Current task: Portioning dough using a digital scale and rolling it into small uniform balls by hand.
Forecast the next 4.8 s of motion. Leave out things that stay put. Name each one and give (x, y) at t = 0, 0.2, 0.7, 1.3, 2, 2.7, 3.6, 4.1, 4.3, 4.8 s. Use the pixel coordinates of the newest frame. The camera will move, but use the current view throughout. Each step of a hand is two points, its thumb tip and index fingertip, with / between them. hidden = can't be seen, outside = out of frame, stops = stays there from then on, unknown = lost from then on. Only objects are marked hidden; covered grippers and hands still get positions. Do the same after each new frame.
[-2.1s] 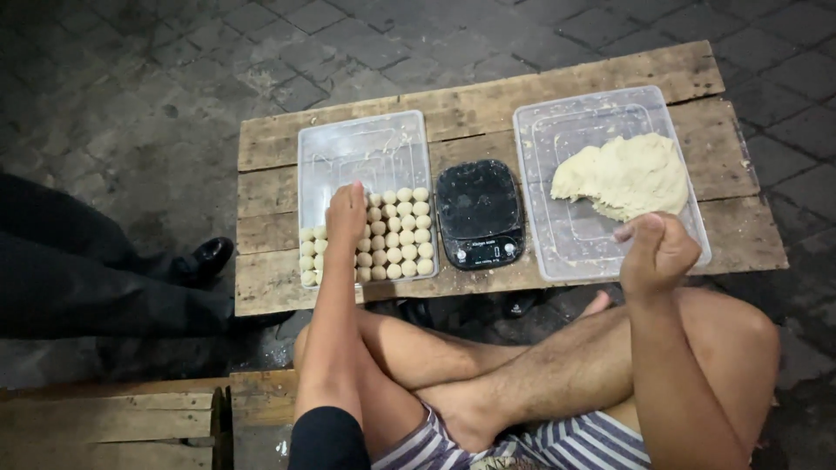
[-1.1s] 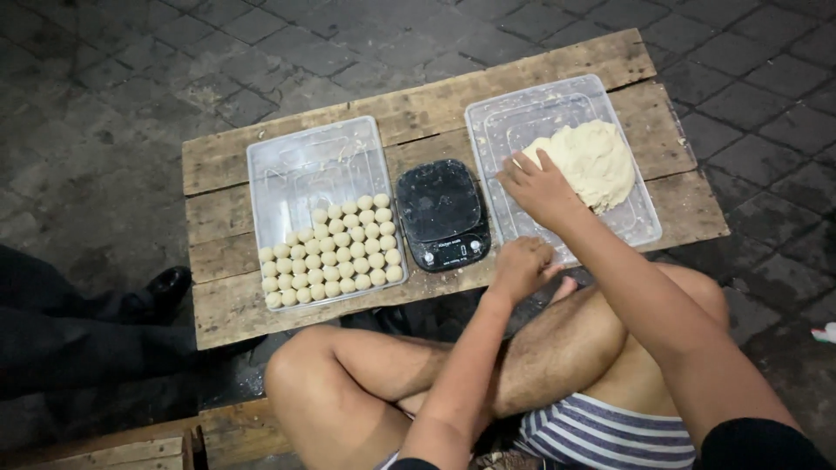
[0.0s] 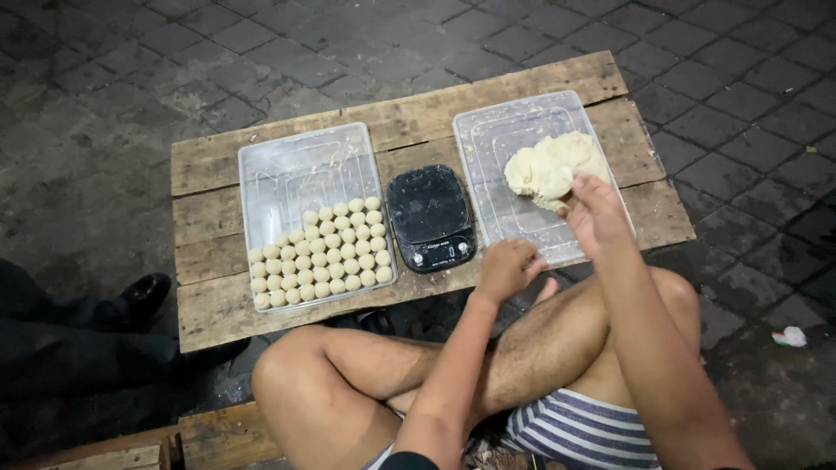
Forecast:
small dough portion (ball): (558, 187) (518, 213) (481, 246) (432, 200) (428, 225) stops
left hand: (543, 262)/(527, 261) (500, 227)/(506, 216) (488, 251)/(484, 245) (429, 200)/(428, 198) (492, 297)/(487, 298) (519, 274)/(510, 276) (513, 287)/(502, 292) (509, 289)/(502, 289) (509, 287)/(503, 291) (511, 279)/(508, 279)
right hand: (574, 183)/(574, 181) (528, 211)/(536, 207) (489, 246)/(492, 231) (524, 208)/(521, 200) (514, 198)/(513, 188) (525, 189)/(529, 185) (444, 222)/(447, 218) (427, 219)/(428, 214) (447, 197)/(453, 191) (502, 210)/(497, 200)

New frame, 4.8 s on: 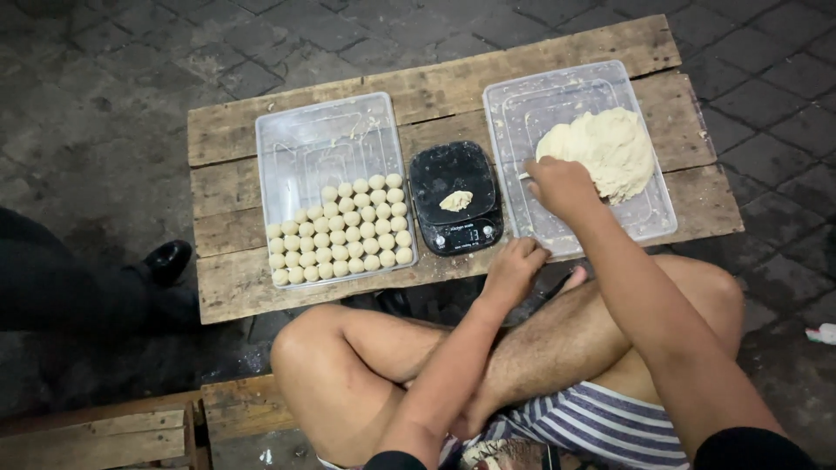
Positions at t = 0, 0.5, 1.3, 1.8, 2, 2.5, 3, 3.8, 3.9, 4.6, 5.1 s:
right hand: (537, 185)/(532, 173) (533, 183)/(536, 179) (486, 195)/(484, 194) (479, 178)/(480, 166) (541, 181)/(536, 175) (542, 186)/(539, 188) (526, 192)/(527, 185) (502, 183)/(499, 178) (530, 188)/(525, 182) (542, 186)/(546, 188) (502, 208)/(506, 201)

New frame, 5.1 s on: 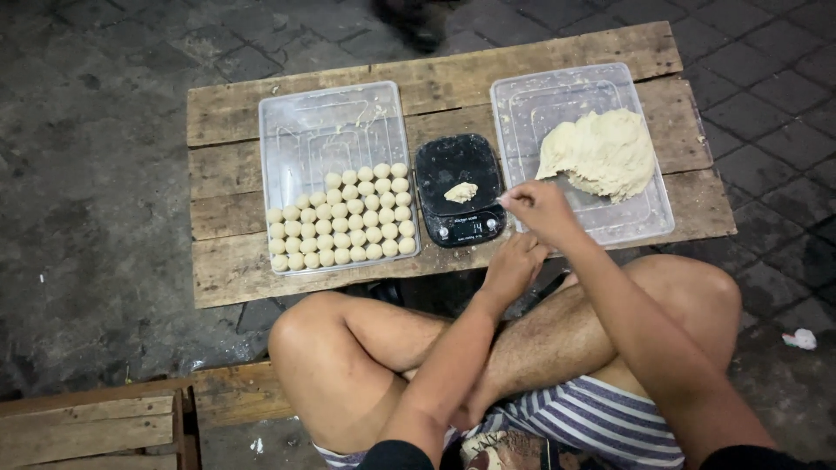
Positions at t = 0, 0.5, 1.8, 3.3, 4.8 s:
small dough portion (ball): (461, 193) (461, 193) (454, 193) (479, 321) hidden
left hand: (542, 254)/(542, 255) (538, 259)/(534, 260) (509, 290)/(493, 297) (463, 286)/(486, 300) (469, 299)/(488, 272)
right hand: (506, 204)/(510, 198) (464, 196)/(470, 187) (450, 202)/(466, 180) (476, 328)/(477, 316) (484, 315)/(487, 263)

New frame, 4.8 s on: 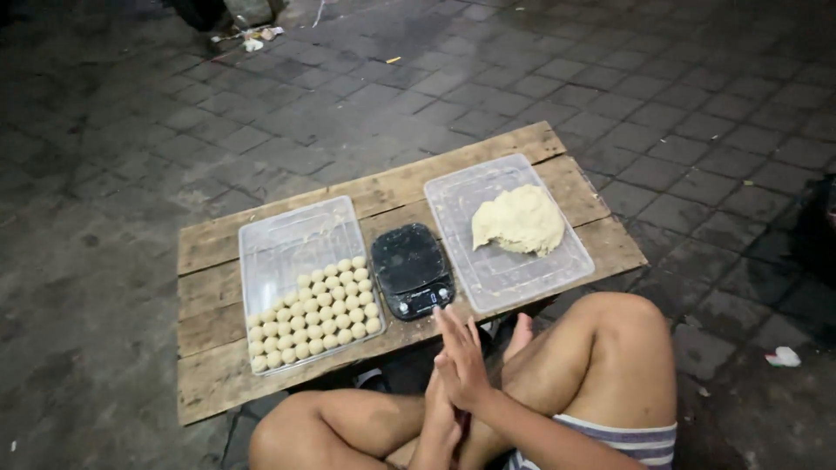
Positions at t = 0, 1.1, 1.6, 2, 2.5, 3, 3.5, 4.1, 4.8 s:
small dough portion (ball): hidden (437, 384) (408, 368) (384, 354) (348, 326) (316, 301) (287, 278) stops
left hand: (428, 359)/(443, 334) (435, 377)/(435, 344) (418, 445)/(400, 384) (366, 343)/(379, 344) (274, 267)/(273, 270) (288, 275)/(279, 266) (496, 307)/(497, 293) (515, 297)/(503, 293) (517, 299)/(500, 297)
right hand: (433, 364)/(432, 320) (425, 399)/(417, 341) (415, 404)/(411, 344) (420, 357)/(425, 351) (411, 364)/(408, 371) (402, 365)/(400, 362) (544, 241)/(549, 229) (534, 246)/(534, 243) (537, 248)/(546, 228)

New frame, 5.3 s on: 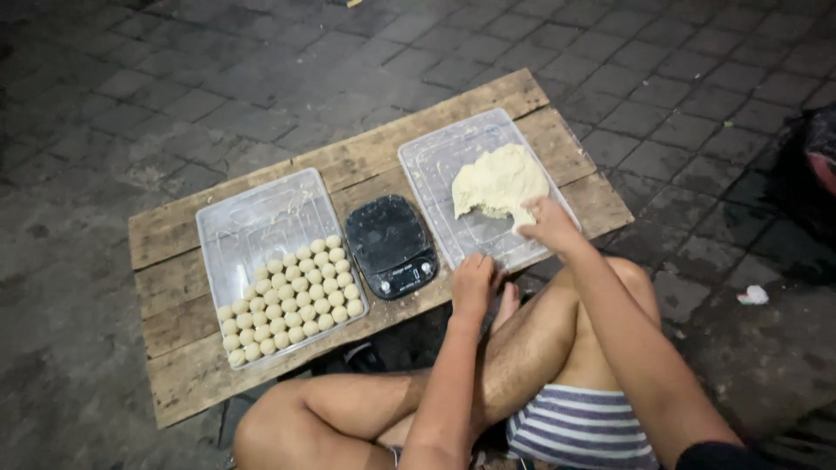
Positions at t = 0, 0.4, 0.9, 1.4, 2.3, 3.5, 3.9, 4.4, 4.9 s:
small dough piece: (522, 218) (508, 210) (425, 270) (387, 226) (374, 234) stops
left hand: (503, 274)/(487, 274) (496, 272)/(487, 271) (430, 268)/(428, 266) (388, 235)/(386, 224) (469, 350)/(462, 350) (476, 321)/(469, 288) (475, 318)/(474, 295) (471, 314)/(462, 290) (484, 316)/(469, 292)
right hand: (520, 230)/(527, 204) (504, 222)/(514, 192) (430, 271)/(424, 244) (495, 209)/(497, 201) (521, 210)/(528, 208) (387, 235)/(386, 224) (383, 235)/(378, 218) (533, 228)/(532, 210) (532, 217)/(537, 206)

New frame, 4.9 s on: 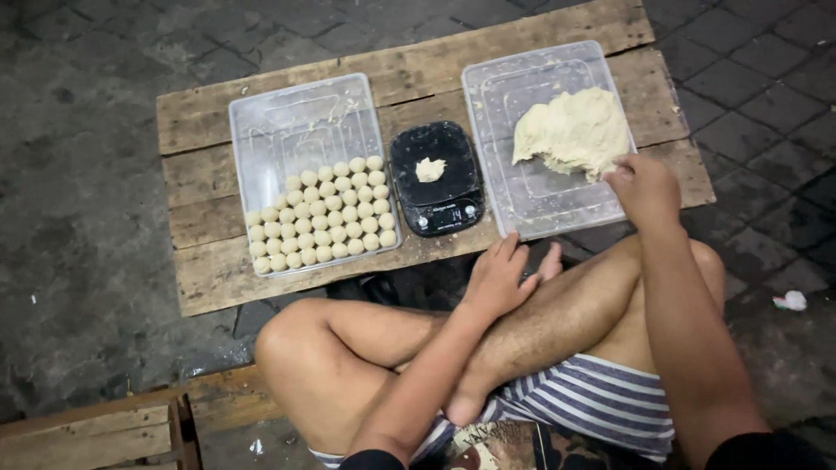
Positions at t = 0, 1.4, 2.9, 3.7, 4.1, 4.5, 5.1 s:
left hand: (535, 278)/(523, 250) (524, 274)/(539, 230) (529, 268)/(543, 241) (503, 231)/(507, 219) (408, 184)/(403, 168) (443, 176)/(437, 162) (442, 167)/(436, 161)
right hand: (611, 179)/(619, 166) (576, 160)/(572, 159) (618, 178)/(626, 161) (595, 153)/(599, 143) (564, 153)/(567, 139) (487, 173)/(483, 162) (448, 164)/(453, 166)

